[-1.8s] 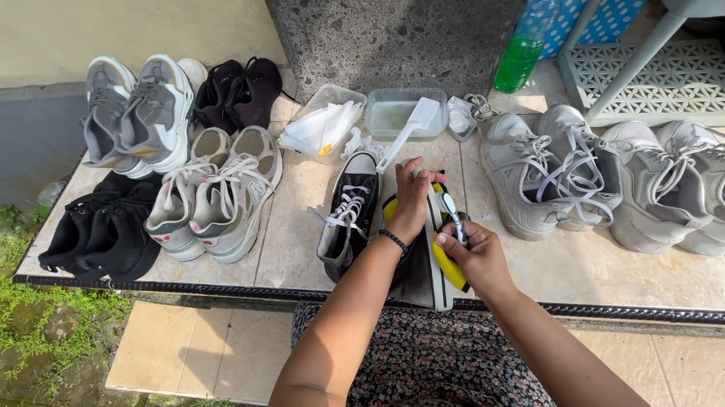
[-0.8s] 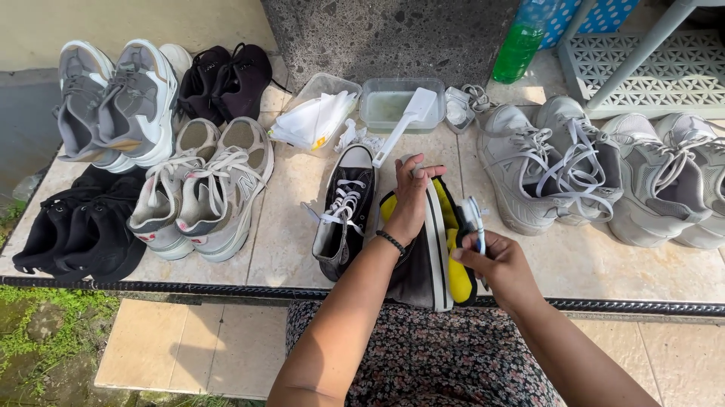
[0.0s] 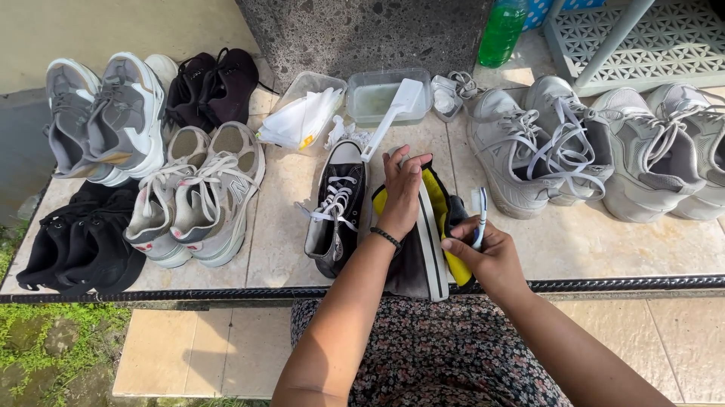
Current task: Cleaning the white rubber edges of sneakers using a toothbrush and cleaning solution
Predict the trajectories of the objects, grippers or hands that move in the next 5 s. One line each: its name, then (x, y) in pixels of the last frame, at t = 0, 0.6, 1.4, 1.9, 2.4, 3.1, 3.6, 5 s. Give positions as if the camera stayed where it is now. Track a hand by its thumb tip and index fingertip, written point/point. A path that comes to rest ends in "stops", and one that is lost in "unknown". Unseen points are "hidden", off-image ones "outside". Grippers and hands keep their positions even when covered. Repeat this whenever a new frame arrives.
black canvas sneaker with white sole: (420, 245) (423, 246) (416, 244) (427, 245) (441, 207) (445, 205) (443, 192) (429, 169)
white and blue toothbrush: (481, 218) (474, 248) (486, 242) (483, 251) (494, 196) (501, 207) (508, 205) (459, 124)
yellow cloth with black trim: (453, 240) (460, 247) (451, 242) (457, 230) (468, 261) stops
left hand: (417, 162)/(433, 154) (442, 185)/(434, 161) (417, 184)/(416, 157) (424, 169)/(409, 153) (468, 245)/(436, 171) (467, 245)/(442, 167) (448, 233)/(443, 155) (450, 202)/(421, 137)
right hand: (443, 245)/(451, 241) (445, 271)/(451, 264) (462, 267)/(467, 258) (444, 285)/(454, 242) (497, 219)/(475, 192) (516, 226)/(502, 195) (516, 224)/(508, 185) (459, 120)/(460, 113)

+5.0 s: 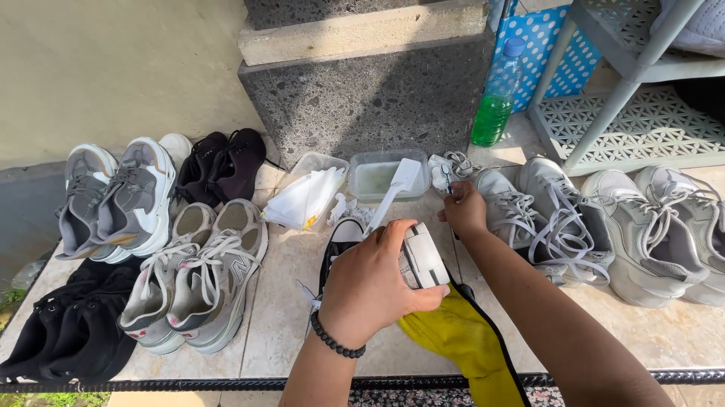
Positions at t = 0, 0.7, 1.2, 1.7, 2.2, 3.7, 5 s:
white and blue toothbrush: (451, 198) (456, 189) (495, 343) (489, 334) (457, 299) (461, 302) (468, 301)
left hand: (444, 293)/(412, 226) (437, 298)/(405, 228) (452, 307)/(414, 227) (450, 295)/(415, 224) (439, 294)/(409, 221) (435, 297)/(418, 221) (430, 290)/(410, 216)
right hand: (451, 195)/(451, 187) (454, 184)/(458, 174) (504, 366)/(495, 322) (497, 357)/(487, 322) (462, 320)/(457, 282) (468, 326)/(464, 294) (476, 323)/(471, 291)

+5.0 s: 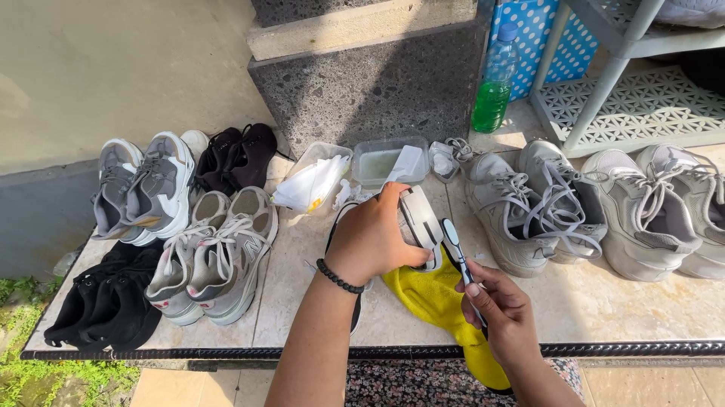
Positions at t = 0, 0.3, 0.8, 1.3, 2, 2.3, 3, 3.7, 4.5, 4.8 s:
black canvas sneaker with white sole: (418, 224) (423, 225) (419, 225) (442, 256) (437, 285) (436, 295) (437, 294) (432, 294) (433, 292) (424, 290)
white and blue toothbrush: (464, 271) (480, 268) (462, 281) (482, 258) (503, 316) (500, 286) (509, 277) (490, 294) (492, 277) (487, 286)
left hand: (424, 256)/(407, 190) (429, 261)/(406, 197) (435, 258)/(403, 196) (447, 303)/(423, 240) (430, 333)/(433, 262) (420, 335)/(433, 265) (412, 330)/(434, 254) (406, 335)/(431, 242) (409, 329)/(431, 241) (403, 338)/(421, 242)
right hand: (471, 292)/(467, 262) (487, 296)/(485, 253) (473, 313)/(469, 273) (509, 301)/(491, 258) (557, 344)/(517, 312) (547, 310)/(512, 283) (555, 299)/(522, 272) (534, 309)/(501, 286) (529, 296)/(499, 268) (532, 308)/(499, 281)

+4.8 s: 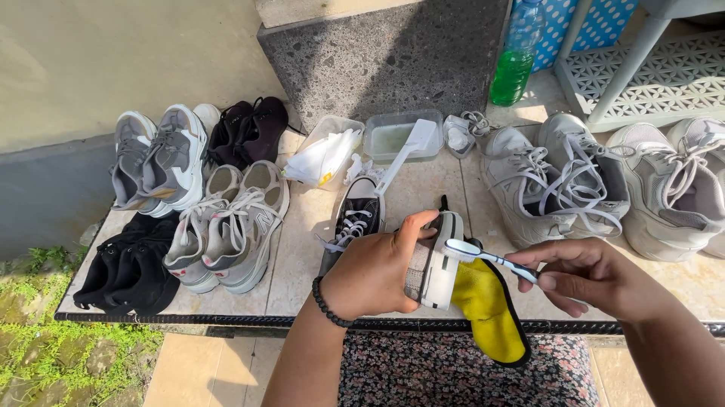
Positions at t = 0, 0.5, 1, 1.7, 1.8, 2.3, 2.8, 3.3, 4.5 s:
black canvas sneaker with white sole: (434, 263) (432, 272) (433, 266) (431, 203) (436, 202) (432, 196) (431, 194) (424, 188) (422, 188)
white and blue toothbrush: (498, 261) (491, 276) (489, 271) (521, 242) (509, 227) (480, 219) (458, 204) (488, 222) (458, 199)
left hand: (412, 309)/(432, 216) (406, 322)/(430, 229) (404, 325)/(428, 232) (444, 237)/(420, 171) (450, 235)/(422, 168) (450, 217)/(420, 149) (444, 211)/(423, 135) (429, 206)/(414, 131) (425, 201)/(411, 131)
right hand: (544, 284)/(511, 256) (533, 292)/(502, 274) (532, 285)/(500, 269) (548, 275)/(532, 234) (531, 260)/(517, 217) (505, 262)/(491, 221) (479, 243)/(471, 209) (499, 245)/(490, 225) (470, 225)/(466, 203)

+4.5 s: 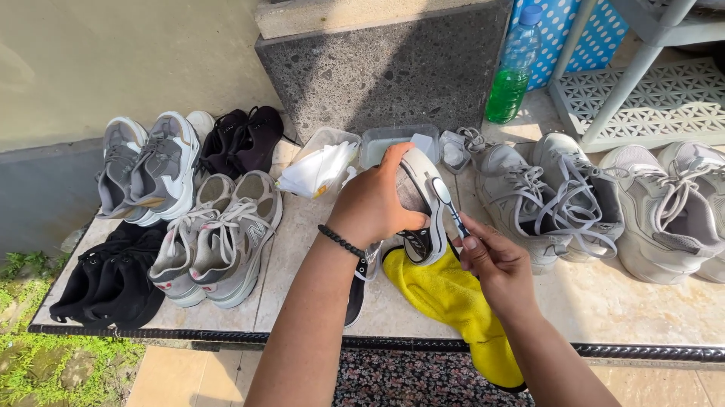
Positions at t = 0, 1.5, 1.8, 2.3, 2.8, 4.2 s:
black canvas sneaker with white sole: (420, 206) (419, 222) (420, 221) (414, 234) (413, 232) (419, 240)
white and blue toothbrush: (455, 217) (496, 238) (465, 202) (458, 225) (447, 238) (452, 235)
left hand: (424, 220)/(410, 148) (418, 238)/(431, 159) (420, 246)/(434, 153) (450, 236)/(434, 161) (417, 162)/(410, 173) (424, 168)/(429, 184)
right hand: (467, 244)/(464, 221) (505, 250)/(497, 239) (483, 222)/(473, 210) (472, 238)/(460, 231) (456, 252)/(448, 245) (457, 250)/(451, 240)

